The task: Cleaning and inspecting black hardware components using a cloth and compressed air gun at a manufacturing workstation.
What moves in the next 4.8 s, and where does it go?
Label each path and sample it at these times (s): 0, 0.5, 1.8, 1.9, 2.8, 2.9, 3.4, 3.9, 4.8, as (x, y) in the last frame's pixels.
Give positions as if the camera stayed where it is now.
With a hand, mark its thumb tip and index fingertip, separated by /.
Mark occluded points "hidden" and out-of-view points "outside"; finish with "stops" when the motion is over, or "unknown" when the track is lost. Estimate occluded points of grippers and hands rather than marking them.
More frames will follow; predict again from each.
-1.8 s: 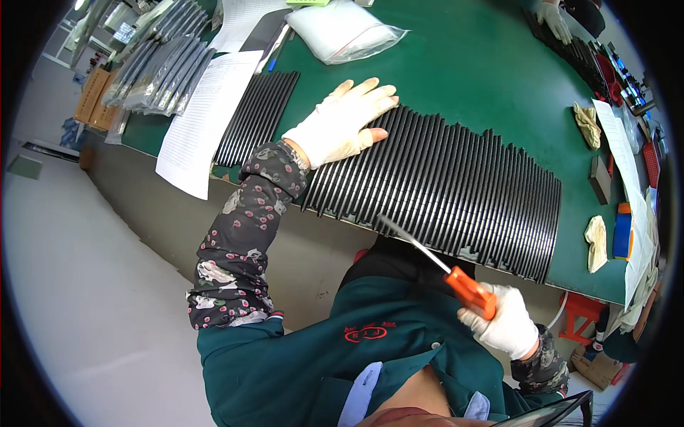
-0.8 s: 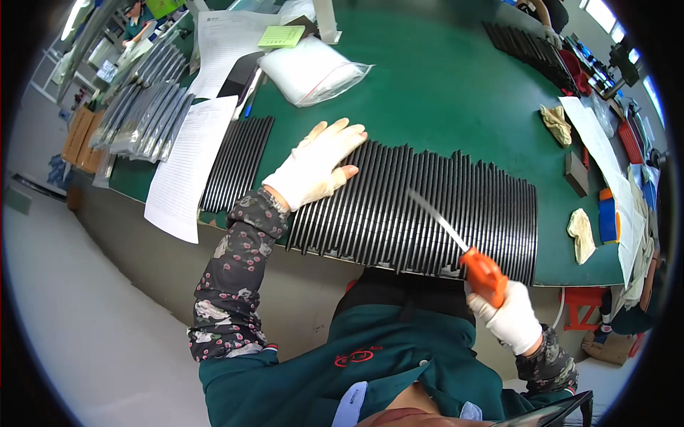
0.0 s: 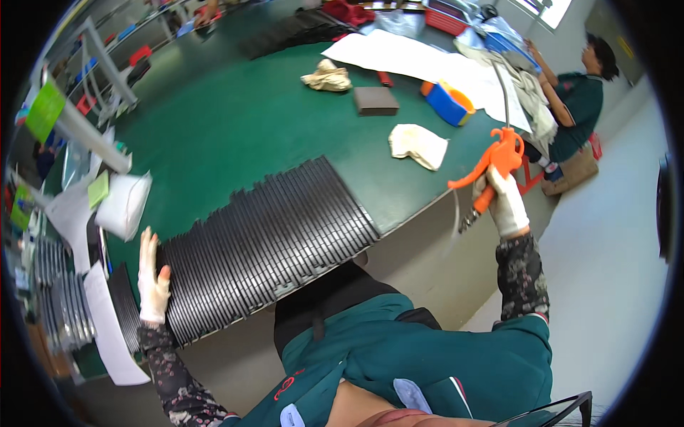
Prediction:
orange compressed air gun: (502, 156) (492, 203) hidden hidden hidden hidden hidden hidden hidden
row of black rods: (262, 243) (262, 243) (262, 243) (262, 243) (261, 248) (260, 248) (258, 249) (256, 251) (253, 254)
left hand: (167, 270)/(151, 236) (150, 297)/(133, 271) (134, 305)/(124, 286) (130, 314)/(120, 296) (153, 311)/(142, 285) (153, 313)/(143, 285) unknown
right hand: (490, 167)/(482, 179) (485, 195)/(479, 198) (394, 180)/(391, 181) (385, 186)/(381, 186) (369, 248)/(357, 206) (372, 246)/(361, 203) (369, 224)/(361, 207) (363, 227)/(357, 214) (347, 232)/(333, 223)

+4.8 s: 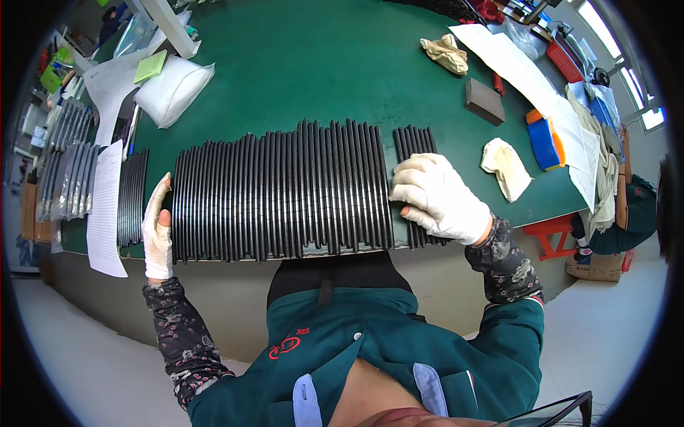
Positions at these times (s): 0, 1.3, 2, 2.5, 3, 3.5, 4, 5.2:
row of black rods: (294, 194) (284, 195) (281, 194) (281, 194) (278, 195) (274, 195) (272, 195) (268, 195)
right hand: (401, 217)/(393, 202) (371, 214)/(361, 195) (354, 216)/(339, 199) (348, 222)/(327, 202) (335, 225)/(311, 205) (320, 229)/(300, 210) (308, 234)/(283, 210) (272, 241)/(245, 208)

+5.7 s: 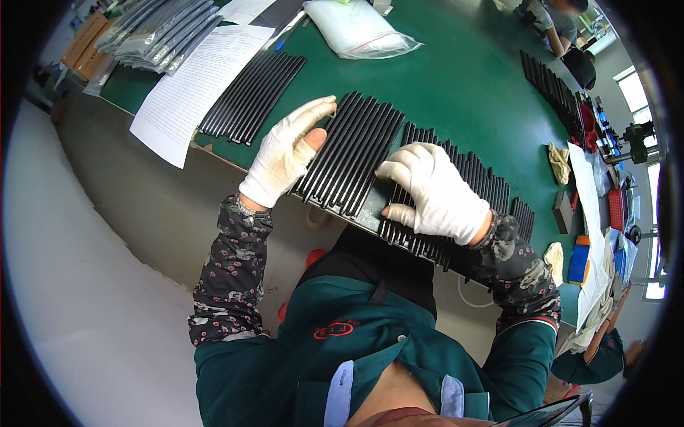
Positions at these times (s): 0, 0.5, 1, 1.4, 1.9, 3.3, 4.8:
row of black rods: (404, 179) (410, 182) (411, 186) (413, 184) (422, 186) stops
clear zip bag: (358, 30) (358, 30) (358, 30) (358, 30) (358, 30) (365, 33) (460, 259)
left hand: (329, 134)/(333, 106) (324, 141)/(341, 113) (322, 142)/(344, 115) (317, 140)/(343, 109) (324, 124)/(322, 88) unknown
right hand: (382, 219)/(378, 176) (376, 206)/(371, 167) (366, 196)/(361, 161) (359, 189)/(353, 156) (339, 193)/(336, 143) (391, 31)/(393, 34) (450, 305)/(463, 262)

